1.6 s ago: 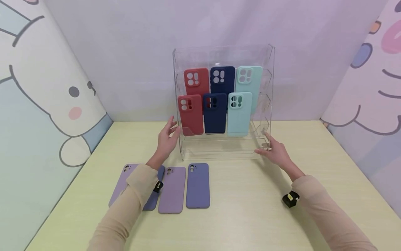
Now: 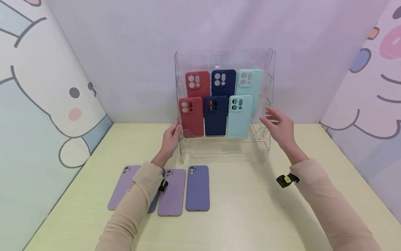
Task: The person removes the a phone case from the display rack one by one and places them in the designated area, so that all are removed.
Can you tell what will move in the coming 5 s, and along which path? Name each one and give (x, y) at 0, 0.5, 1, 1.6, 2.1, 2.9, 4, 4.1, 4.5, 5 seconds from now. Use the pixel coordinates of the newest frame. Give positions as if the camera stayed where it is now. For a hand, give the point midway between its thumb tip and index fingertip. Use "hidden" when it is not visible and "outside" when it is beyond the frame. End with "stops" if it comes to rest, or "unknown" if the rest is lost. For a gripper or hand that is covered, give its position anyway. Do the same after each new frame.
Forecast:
mint green phone case: (239, 117) (239, 117) (239, 117) (239, 113) (241, 117) (235, 160) (224, 186) stops
right hand: (266, 111) (255, 99) (251, 98) (255, 93) (258, 95) (248, 135) (233, 165) (232, 165) (232, 167) (234, 157)

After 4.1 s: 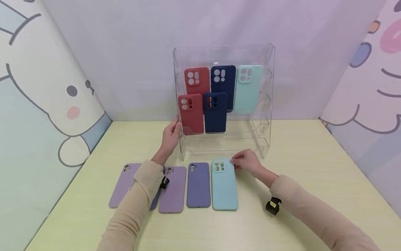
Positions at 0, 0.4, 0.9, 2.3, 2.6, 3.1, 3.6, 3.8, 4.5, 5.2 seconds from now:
navy blue phone case: (215, 112) (215, 112) (215, 112) (215, 112) (215, 112) (215, 112) (216, 113) (216, 112) (219, 107) (231, 114)
right hand: (232, 162) (232, 164) (235, 154) (232, 102) (231, 96) (226, 92) (226, 94) (226, 92) (231, 86) (247, 94)

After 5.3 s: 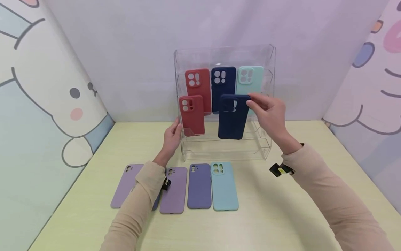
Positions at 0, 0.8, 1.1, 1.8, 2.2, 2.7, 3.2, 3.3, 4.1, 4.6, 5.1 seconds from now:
navy blue phone case: (233, 117) (242, 133) (246, 140) (252, 151) (253, 157) (253, 169) (251, 179) (250, 181) (249, 184) stops
right hand: (249, 97) (261, 115) (265, 123) (270, 136) (271, 142) (269, 150) (264, 155) (262, 156) (256, 164) (257, 163) (253, 152)

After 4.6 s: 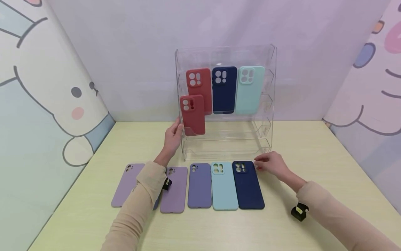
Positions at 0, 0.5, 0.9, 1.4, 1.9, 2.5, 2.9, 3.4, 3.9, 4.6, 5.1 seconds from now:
red phone case: (193, 115) (193, 115) (193, 115) (193, 115) (193, 115) (193, 115) (193, 115) (193, 116) (194, 116) (199, 112) (208, 110)
right hand: (257, 163) (254, 152) (246, 139) (234, 123) (222, 112) (211, 101) (205, 97) (199, 97) (201, 97) (207, 94) (220, 91)

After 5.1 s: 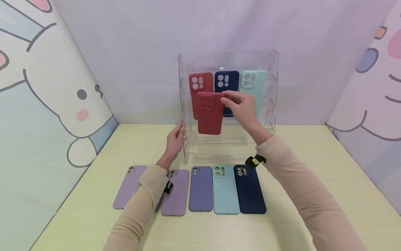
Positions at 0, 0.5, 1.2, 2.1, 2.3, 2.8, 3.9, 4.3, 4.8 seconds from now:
red phone case: (210, 113) (220, 116) (235, 126) (257, 139) (263, 141) (277, 149) (282, 178) (280, 183) (278, 186)
right hand: (222, 94) (233, 97) (252, 106) (279, 119) (286, 122) (302, 131) (298, 154) (293, 159) (285, 163)

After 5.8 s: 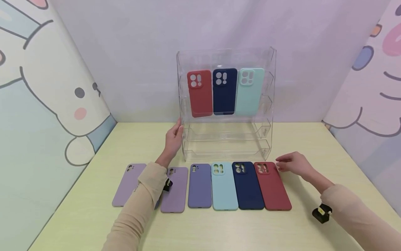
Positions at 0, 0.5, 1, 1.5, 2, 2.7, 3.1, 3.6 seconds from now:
right hand: (279, 164) (280, 152) (279, 135) (273, 110) (267, 90) (263, 80) (262, 82) (262, 83)

